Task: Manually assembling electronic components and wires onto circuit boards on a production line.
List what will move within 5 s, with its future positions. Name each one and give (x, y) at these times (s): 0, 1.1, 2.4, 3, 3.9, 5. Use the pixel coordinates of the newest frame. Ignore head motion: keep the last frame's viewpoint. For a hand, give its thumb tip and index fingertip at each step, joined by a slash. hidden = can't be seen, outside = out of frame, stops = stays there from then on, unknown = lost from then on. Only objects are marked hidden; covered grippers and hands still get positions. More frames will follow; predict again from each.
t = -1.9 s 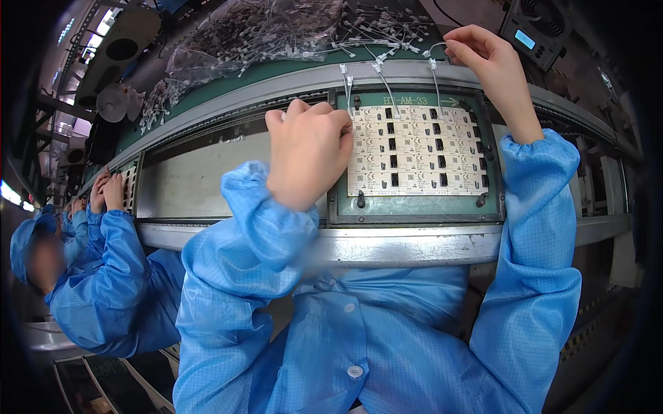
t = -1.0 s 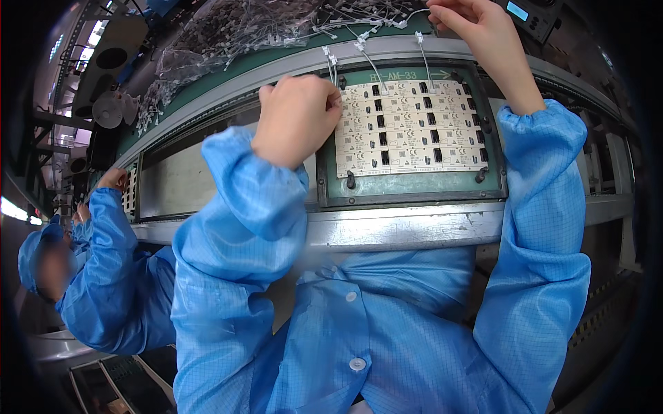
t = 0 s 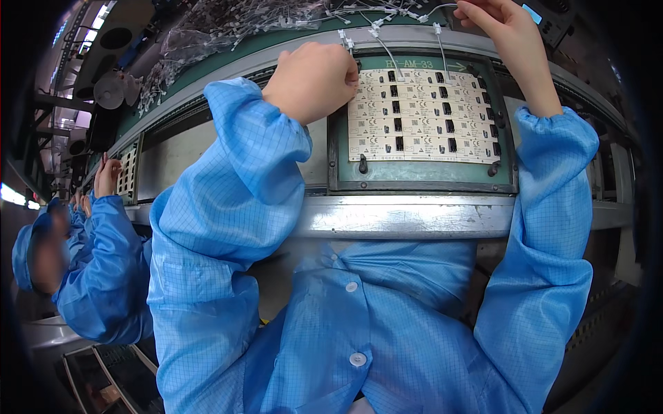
white wire with connector: (444, 6) (393, 57) (403, 62) stops
left hand: (347, 87)/(346, 83) (392, 1)/outside (361, 122)/(361, 115) (358, 132)/(359, 126) (354, 121)/(357, 116) (332, 14)/(324, 13)
right hand: (462, 6)/(458, 4) (419, 87)/(420, 78) (435, 47)/(422, 42) (352, 21)/(351, 19) outside (428, 113)/(426, 106)

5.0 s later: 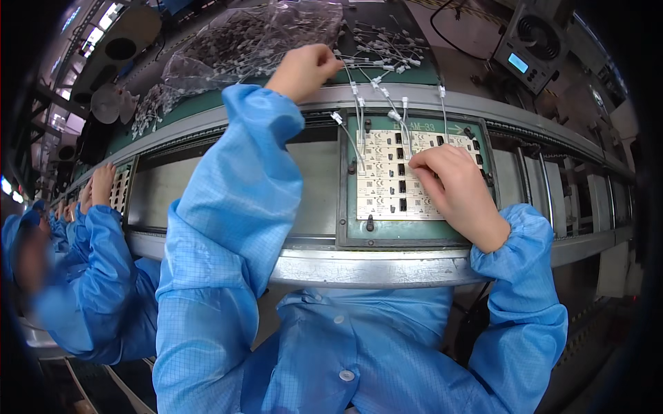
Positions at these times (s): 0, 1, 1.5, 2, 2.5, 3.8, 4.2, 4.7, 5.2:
white wire with connector: hidden (366, 76) (365, 74) (364, 70) (342, 46) (349, 158) stops
white wire with connector: hidden hidden hidden hidden hidden (468, 35) (495, 86) (464, 122) (459, 119)
left hand: (337, 65)/(328, 63) (351, 80)/(354, 79) (344, 81)/(351, 80) (341, 61)/(345, 51) (323, 79)/(334, 59) (345, 200)/(348, 193) (343, 202)/(346, 197) (344, 198)/(346, 193) (350, 177)/(348, 174)
right hand: (421, 170)/(420, 164) (423, 174)/(424, 170) (505, 161)/(507, 136) (504, 165)/(513, 136) (490, 119)/(487, 97) (479, 7)/(471, 0) (517, 89)/(506, 78) (497, 145)/(490, 135) (482, 151)/(481, 141)

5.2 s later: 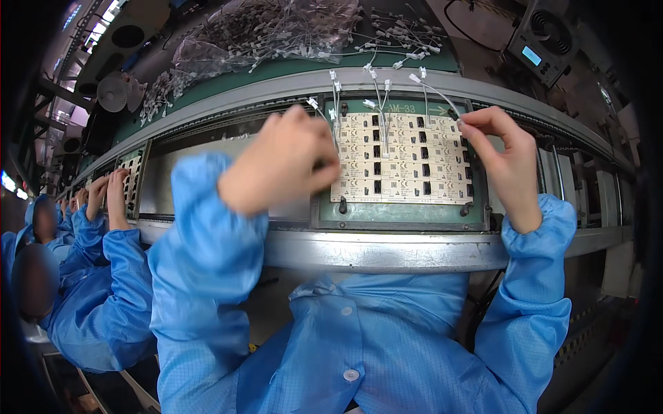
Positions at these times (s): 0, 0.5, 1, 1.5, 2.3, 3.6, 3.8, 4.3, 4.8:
white wire with connector: (440, 95) (417, 112) (404, 108) (400, 109) (392, 107) (404, 107) stops
white wire with connector: hidden (375, 41) (386, 22) (332, 74) (286, 105) (308, 148) (318, 145) (322, 154) (319, 154)
white wire with connector: hidden hidden hidden hidden hidden hidden hidden (434, 34) (442, 83)
left hand: (329, 157)/(329, 153) (349, 45)/(354, 41) (363, 30)/(361, 30) (317, 56)/(317, 55) (292, 139)/(298, 126) (314, 199)/(320, 188) stops
right hand: (468, 129)/(467, 120) (438, 150)/(440, 144) (430, 138)/(434, 134) (432, 139)/(435, 137) (443, 146)/(435, 139) (393, 15)/(387, 12) outside (440, 40)/(436, 37) (453, 87)/(433, 72)

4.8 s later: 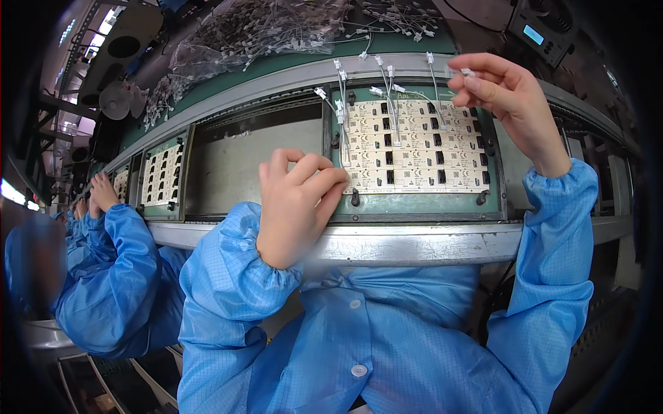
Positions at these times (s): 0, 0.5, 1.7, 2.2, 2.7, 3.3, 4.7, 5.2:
white wire with connector: (341, 149) (341, 152) (359, 149) stops
white wire with connector: (459, 72) (469, 80) (458, 118) (450, 115) (454, 115) stops
white wire with connector: hidden hidden hidden hidden (415, 63) (413, 83) (418, 113) (420, 118)
left hand: (338, 188)/(343, 180) (336, 192)/(346, 184) (366, 46)/(372, 38) (344, 4)/outside (392, 19)/(391, 22) (384, 65)/(391, 55) (410, 155)/(411, 148) (399, 156)/(398, 148)
right hand: (470, 77)/(449, 61) (484, 95)/(467, 88) (478, 134)/(477, 132) (471, 145)/(472, 141) (468, 142)/(472, 141) (468, 142)/(473, 142) (406, 19)/(411, 19) outside

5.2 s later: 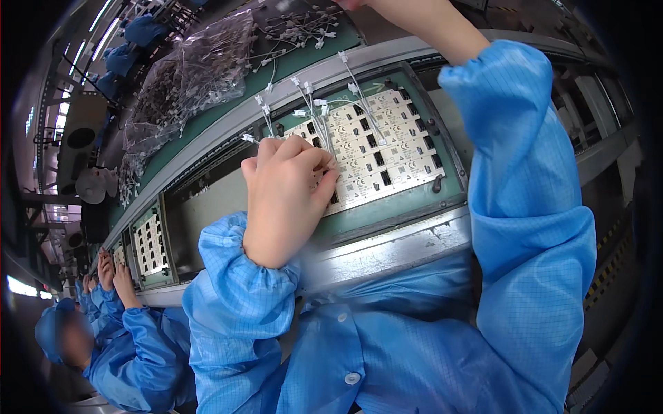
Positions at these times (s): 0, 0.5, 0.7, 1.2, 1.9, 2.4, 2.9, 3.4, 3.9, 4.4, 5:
white wire with connector: hidden (372, 20) (370, 39) (420, 52) (380, 121) (382, 125) (378, 123) (387, 124) stops
white wire with connector: hidden hidden hidden (265, 57) (270, 48) (285, 48) (255, 37) (365, 159) (331, 170) (317, 179) (283, 178)
left hand: (326, 176)/(323, 170) (332, 178)/(328, 172) (345, 201)/(343, 187) (245, 68)/(246, 57) (254, 60)/(252, 52) (266, 40)/(269, 38) (256, 50)/(261, 38) (375, 217)/(380, 197) (380, 205)/(376, 193) (371, 199)/(368, 192) (355, 198)/(353, 195)
right hand: outside (387, 13)/(382, 17) (404, 43)/(390, 37) (458, 95)/(454, 88) (404, 155)/(406, 149) (410, 154)/(411, 151) (411, 158)/(409, 157) (298, 65)/(283, 66) (281, 56)/(274, 56) (284, 53)/(277, 56) outside

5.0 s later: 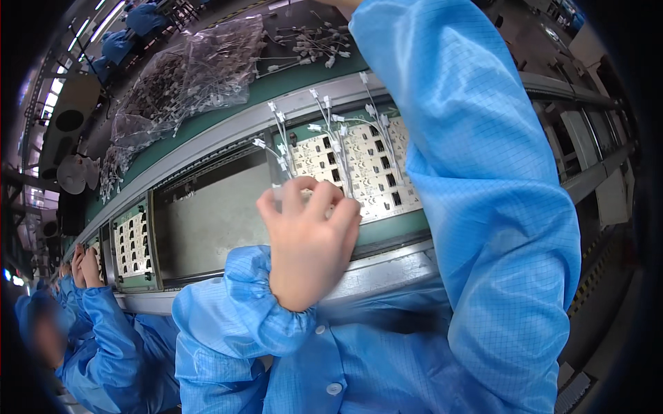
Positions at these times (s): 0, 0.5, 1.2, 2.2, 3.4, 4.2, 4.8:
white wire with connector: (283, 191) (274, 194) (337, 162) (337, 156) hidden hidden hidden
white wire with connector: hidden (351, 22) (401, 144) (394, 156) hidden (396, 158) (396, 158)
left hand: (352, 217)/(351, 213) (343, 217)/(347, 211) (352, 223)/(349, 218) (358, 226)/(354, 216) (378, 118)/(355, 106) (330, 99)/(310, 94) (343, 104)/(340, 96)
right hand: outside (379, 4)/(376, 5) (425, 178)/(423, 168) (425, 196)/(422, 188) (410, 100)/(409, 101) (409, 83)/(406, 85) (387, 101)/(398, 100)

